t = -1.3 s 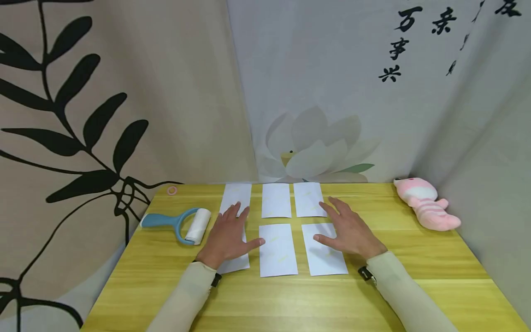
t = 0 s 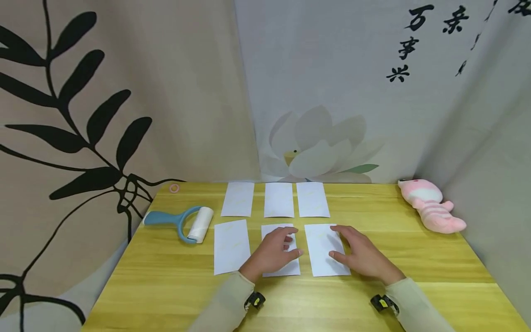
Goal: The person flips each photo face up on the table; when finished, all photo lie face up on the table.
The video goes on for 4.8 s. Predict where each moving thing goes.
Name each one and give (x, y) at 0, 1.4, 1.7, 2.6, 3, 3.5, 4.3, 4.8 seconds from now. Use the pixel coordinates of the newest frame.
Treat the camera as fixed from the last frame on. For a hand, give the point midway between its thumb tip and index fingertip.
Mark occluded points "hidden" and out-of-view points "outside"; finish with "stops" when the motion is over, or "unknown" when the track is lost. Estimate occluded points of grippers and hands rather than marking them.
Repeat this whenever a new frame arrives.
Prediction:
family portrait photo: (327, 249) (326, 248) (326, 246) (323, 242) (324, 237) stops
left hand: (296, 241) (308, 242) (304, 240) (311, 235) (320, 231) (323, 235) (309, 239) (305, 239)
right hand: (325, 239) (324, 256) (324, 254) (315, 240) (316, 228) (326, 228) (329, 227) (332, 229)

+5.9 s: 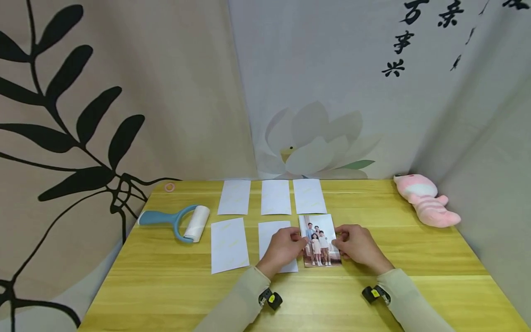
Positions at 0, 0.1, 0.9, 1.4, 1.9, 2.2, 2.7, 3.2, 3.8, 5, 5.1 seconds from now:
dog photo: (277, 246) (277, 246) (277, 246) (277, 246) (277, 246) (277, 246) (278, 247) (277, 244) (272, 238) (280, 229) (279, 229)
left hand: (300, 234) (300, 233) (293, 234) (271, 231) (258, 229) (257, 229) (257, 229) (257, 234) (256, 227) (284, 221) (284, 222)
right hand: (328, 237) (327, 237) (322, 232) (303, 234) (281, 245) (276, 249) (274, 256) unknown

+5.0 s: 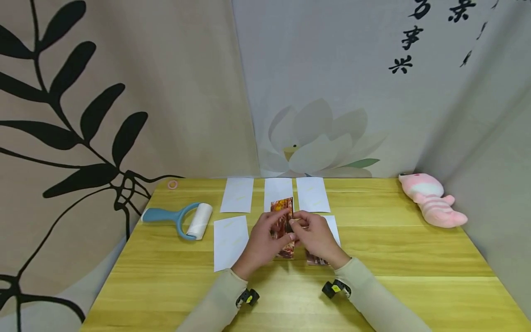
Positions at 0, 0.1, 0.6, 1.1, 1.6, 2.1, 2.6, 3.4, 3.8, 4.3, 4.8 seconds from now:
left hand: (287, 220) (287, 221) (265, 215) (262, 224) (257, 227) (258, 229) (259, 229) (232, 227) (222, 229) (220, 230) (216, 228)
right hand: (284, 218) (285, 219) (290, 217) (289, 219) (290, 223) (289, 231) (288, 231) (263, 230) (244, 235) (229, 246) (229, 252)

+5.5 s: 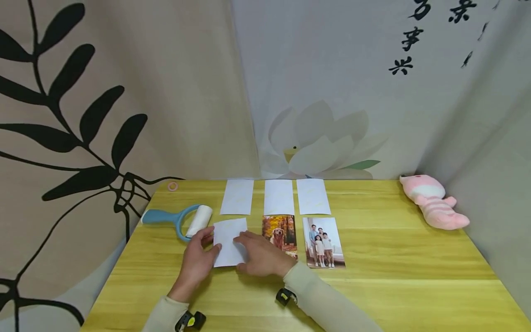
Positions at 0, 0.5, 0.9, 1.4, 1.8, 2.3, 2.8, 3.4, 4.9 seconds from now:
family portrait photo: (230, 243) (231, 239) (230, 234) (239, 228) (243, 225) (242, 227) (239, 230) (234, 236) (231, 242)
left hand: (212, 235) (215, 232) (217, 228) (238, 225) (247, 229) (229, 220) (222, 224) (215, 229) (216, 231)
right hand: (231, 253) (231, 252) (228, 243) (236, 221) (244, 222) (248, 219) (248, 223) (245, 230) (244, 233)

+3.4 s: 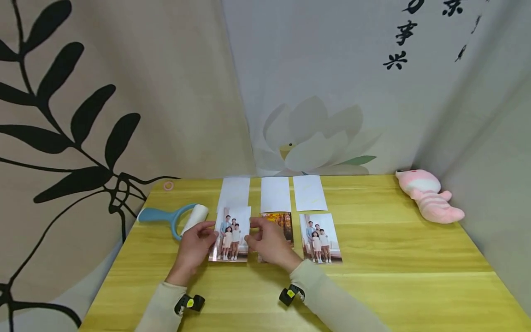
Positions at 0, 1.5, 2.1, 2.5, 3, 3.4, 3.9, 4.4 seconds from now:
left hand: (212, 228) (213, 229) (247, 215) (268, 204) (287, 198) (292, 196) (294, 195) (297, 192)
right hand: (242, 228) (241, 231) (263, 225) (285, 213) (303, 202) (307, 202) stops

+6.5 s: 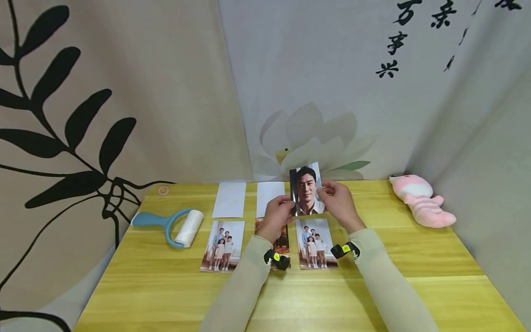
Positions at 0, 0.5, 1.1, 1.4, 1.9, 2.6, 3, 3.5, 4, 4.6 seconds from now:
left hand: (290, 200) (290, 199) (288, 203) (289, 202) (289, 201) (263, 197) (255, 197) (253, 198) (252, 198) (257, 195)
right hand: (313, 187) (318, 194) (316, 201) (315, 204) (315, 203) (289, 201) (269, 206) (267, 208) (267, 205) (265, 201)

